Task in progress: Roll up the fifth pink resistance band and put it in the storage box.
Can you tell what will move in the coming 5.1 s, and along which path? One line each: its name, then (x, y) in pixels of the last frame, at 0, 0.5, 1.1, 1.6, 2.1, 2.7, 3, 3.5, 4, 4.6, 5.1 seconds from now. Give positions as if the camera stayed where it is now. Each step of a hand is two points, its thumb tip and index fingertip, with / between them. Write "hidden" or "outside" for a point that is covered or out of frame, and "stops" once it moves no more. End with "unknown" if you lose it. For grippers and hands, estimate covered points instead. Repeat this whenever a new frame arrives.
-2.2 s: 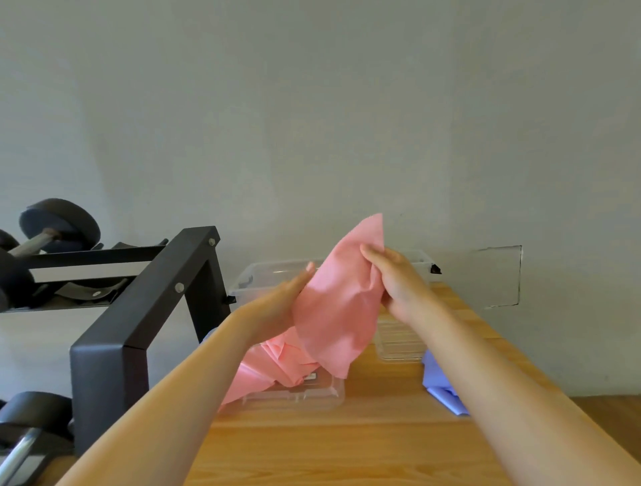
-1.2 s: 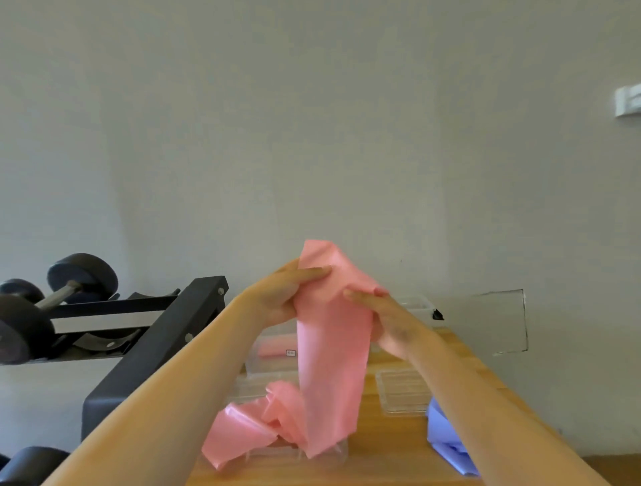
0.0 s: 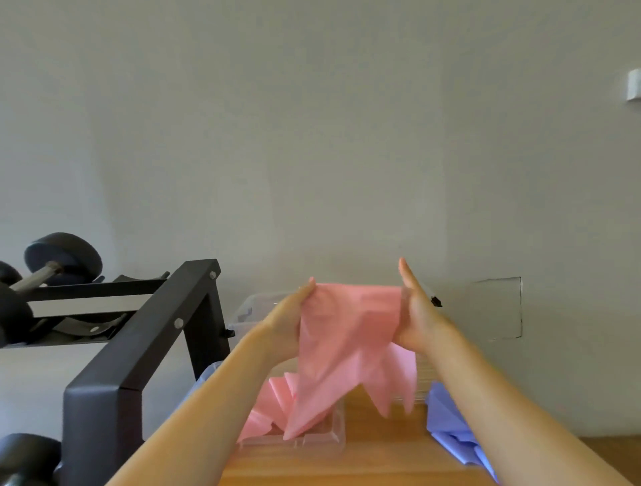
pink resistance band: (340, 346) (338, 359) (348, 326) (342, 345) (341, 384) (336, 398) (332, 398) (334, 404) (335, 399) (333, 402) (353, 393)
left hand: (316, 281)/(339, 302) (315, 285)/(343, 309) (335, 327)/(343, 328) (324, 286)/(343, 294) (307, 318)/(341, 345) (318, 364)/(340, 375) (321, 366)/(334, 361) (319, 362)/(337, 370) (328, 389)/(327, 369) (300, 353)/(330, 367) (341, 392)/(347, 403)
right hand: (395, 256)/(362, 290) (359, 350)/(350, 343) (354, 229)/(335, 247) (371, 266)/(339, 291) (363, 352)/(352, 358) (378, 345)/(345, 352) (351, 373)/(344, 372) (339, 376)/(327, 368) (368, 379)/(350, 375) (361, 386)/(347, 386) (358, 352)/(366, 352)

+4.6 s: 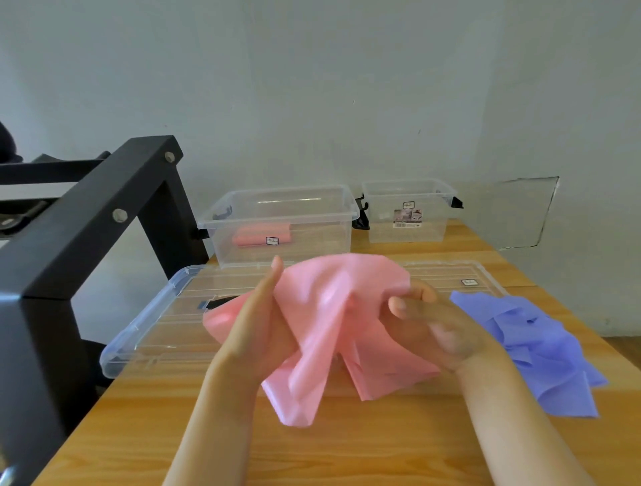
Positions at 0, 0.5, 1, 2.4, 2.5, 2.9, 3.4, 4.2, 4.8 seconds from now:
pink resistance band: (335, 323) (364, 309) (349, 303) (344, 312) (345, 316) (343, 315) (369, 290) (371, 352) (342, 344)
left hand: (286, 255)/(331, 274) (346, 308)/(352, 320) (299, 258)/(326, 271) (333, 299)/(333, 263) (319, 301)/(324, 269) (316, 284)/(325, 261) (301, 261)/(321, 247) (350, 325)/(358, 315) (324, 291)/(327, 278)
right hand: (387, 305)/(360, 302) (375, 254)/(388, 255) (436, 222)/(367, 232) (354, 291)/(343, 255) (357, 287)/(344, 272) (357, 309)/(338, 264) (398, 278)/(379, 238) (389, 250)/(368, 244) (363, 307)/(368, 304)

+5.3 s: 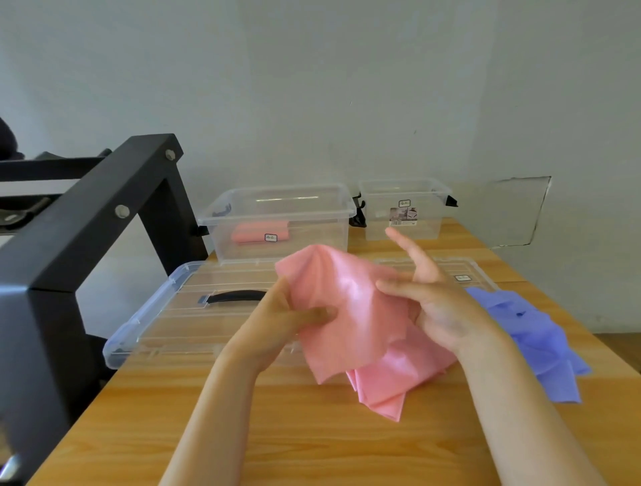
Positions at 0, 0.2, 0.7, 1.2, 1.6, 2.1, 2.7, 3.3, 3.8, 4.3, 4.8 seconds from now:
pink resistance band: (356, 326) (362, 326) (363, 336) (364, 343) (363, 347) (364, 345) (363, 347) (362, 349) (363, 343) (363, 342) (361, 347)
left hand: (337, 318)/(327, 275) (325, 289)/(305, 271) (316, 295)/(314, 266) (309, 299)/(308, 284) (305, 288)/(301, 303) (307, 295)/(303, 290) (301, 305)/(299, 285) (287, 289)/(294, 295) (279, 288)/(292, 283) (277, 282)/(288, 280) (285, 295)/(288, 274)
right hand: (376, 289)/(377, 231) (373, 282)/(365, 266) (367, 288)/(371, 269) (367, 292)/(365, 274) (374, 272)/(382, 297) (376, 267)/(369, 262) (374, 289)/(374, 267) (376, 291)/(384, 287) (389, 282)/(394, 278) (397, 280)/(399, 283) (379, 289)/(376, 275)

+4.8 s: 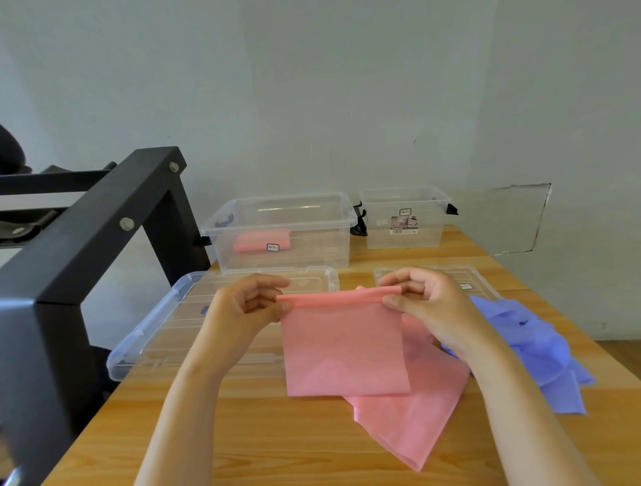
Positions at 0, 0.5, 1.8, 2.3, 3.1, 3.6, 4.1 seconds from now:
left hand: (287, 306)/(290, 286) (272, 295)/(291, 299) (284, 293)/(290, 292) (291, 302)/(292, 283) (292, 302)/(292, 290) (295, 298)/(293, 297) (288, 294)/(295, 289)
right hand: (380, 300)/(377, 286) (401, 287)/(393, 292) (385, 291)/(386, 288) (384, 299)/(381, 280) (383, 301)/(381, 287) (384, 296)/(387, 288) (388, 293)/(383, 285)

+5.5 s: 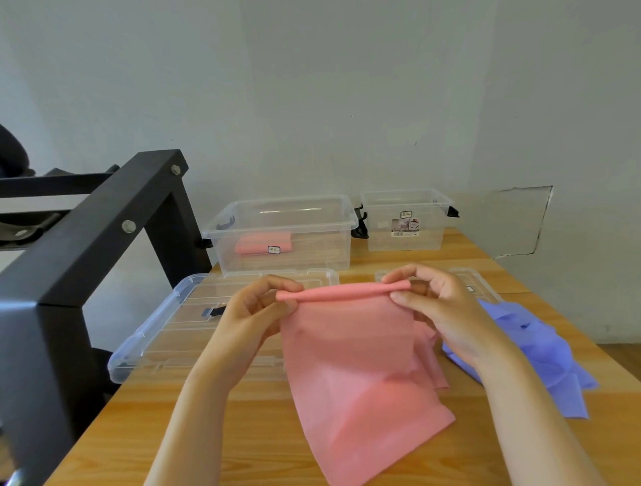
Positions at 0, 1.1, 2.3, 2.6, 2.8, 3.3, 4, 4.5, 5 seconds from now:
left hand: (300, 295)/(303, 292) (295, 292)/(302, 291) (301, 291)/(307, 292) (314, 298)/(307, 298) (315, 308)/(315, 299) (313, 299)/(311, 290) (314, 296)/(317, 299) (307, 298)/(312, 290) (313, 304)/(312, 297)
right hand: (389, 295)/(384, 287) (386, 290)/(376, 282) (381, 289)/(380, 283) (379, 298)/(380, 290) (383, 299)/(377, 286) (377, 298)/(375, 293) (378, 292)/(371, 287) (376, 302)/(372, 291) (376, 296)/(372, 289)

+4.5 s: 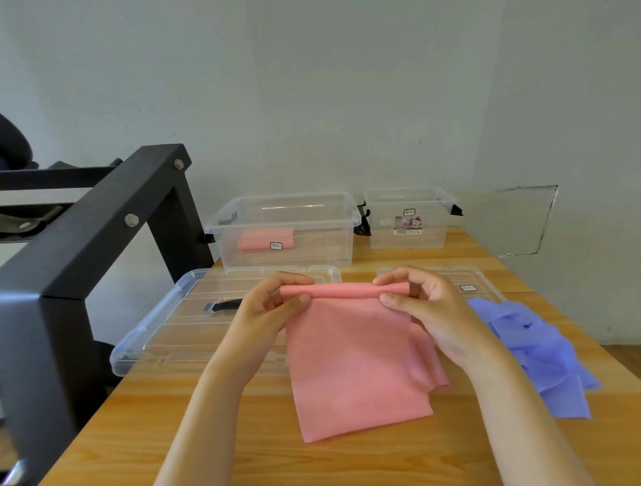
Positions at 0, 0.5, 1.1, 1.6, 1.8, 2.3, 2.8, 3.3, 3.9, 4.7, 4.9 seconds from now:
pink resistance band: (355, 353) (357, 351) (358, 348) (358, 345) (358, 341) (360, 341) (358, 340) (358, 345) (355, 340) stops
left hand: (310, 294)/(314, 286) (315, 300)/(315, 293) (314, 300)/(317, 292) (318, 304)/(314, 283) (316, 301)/(317, 294) (324, 309)/(320, 287) (316, 297)/(319, 289) (319, 297)/(317, 289) (315, 289)/(309, 294) stops

